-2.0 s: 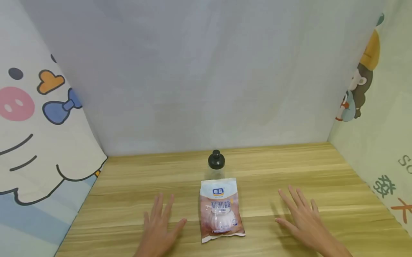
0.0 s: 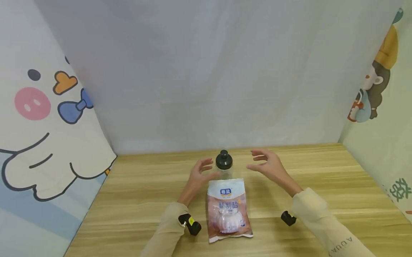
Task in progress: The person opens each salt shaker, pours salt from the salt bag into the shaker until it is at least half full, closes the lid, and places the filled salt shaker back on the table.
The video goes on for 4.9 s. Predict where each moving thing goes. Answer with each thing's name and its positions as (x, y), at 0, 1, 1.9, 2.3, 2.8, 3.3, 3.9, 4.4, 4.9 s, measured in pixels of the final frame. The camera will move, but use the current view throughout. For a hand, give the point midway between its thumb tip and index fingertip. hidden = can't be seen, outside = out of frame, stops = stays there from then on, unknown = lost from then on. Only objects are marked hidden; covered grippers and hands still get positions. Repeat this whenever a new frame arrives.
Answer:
left hand: (212, 163) (221, 162) stops
right hand: (244, 156) (218, 159) stops

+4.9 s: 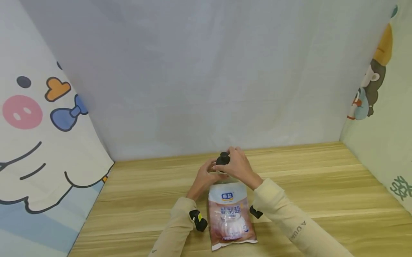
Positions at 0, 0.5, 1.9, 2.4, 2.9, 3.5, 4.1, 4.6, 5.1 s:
black shaker lid: (223, 159) (223, 160) (241, 157) (253, 165) (262, 169) (270, 176) (270, 172) (269, 172) (273, 181)
right hand: (217, 160) (219, 160) (234, 156) (245, 162) (254, 167) (261, 172) (261, 169) (260, 170) (263, 180)

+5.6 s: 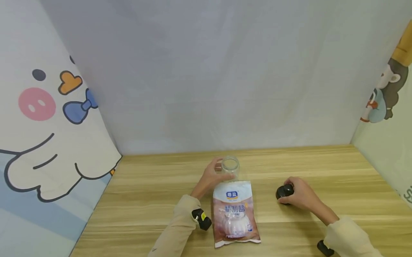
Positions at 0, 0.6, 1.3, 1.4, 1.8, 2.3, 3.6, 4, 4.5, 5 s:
black shaker lid: (285, 192) (289, 198) (292, 201) stops
pink and white salt bag: (235, 213) (235, 213) (234, 214) (234, 214) (235, 216) (237, 218) (240, 207) (241, 193) (244, 178) (249, 163)
left hand: (226, 164) (223, 178) (224, 182) (224, 182) (225, 183) (230, 187) (230, 177) (227, 168) (225, 157) (225, 148)
right hand: (274, 189) (280, 194) (277, 202) (273, 205) (259, 219) (250, 232) (257, 215) (261, 202) (267, 184) (275, 164)

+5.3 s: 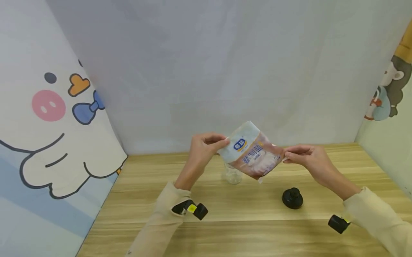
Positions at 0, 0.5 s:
right hand: (277, 152) (276, 137)

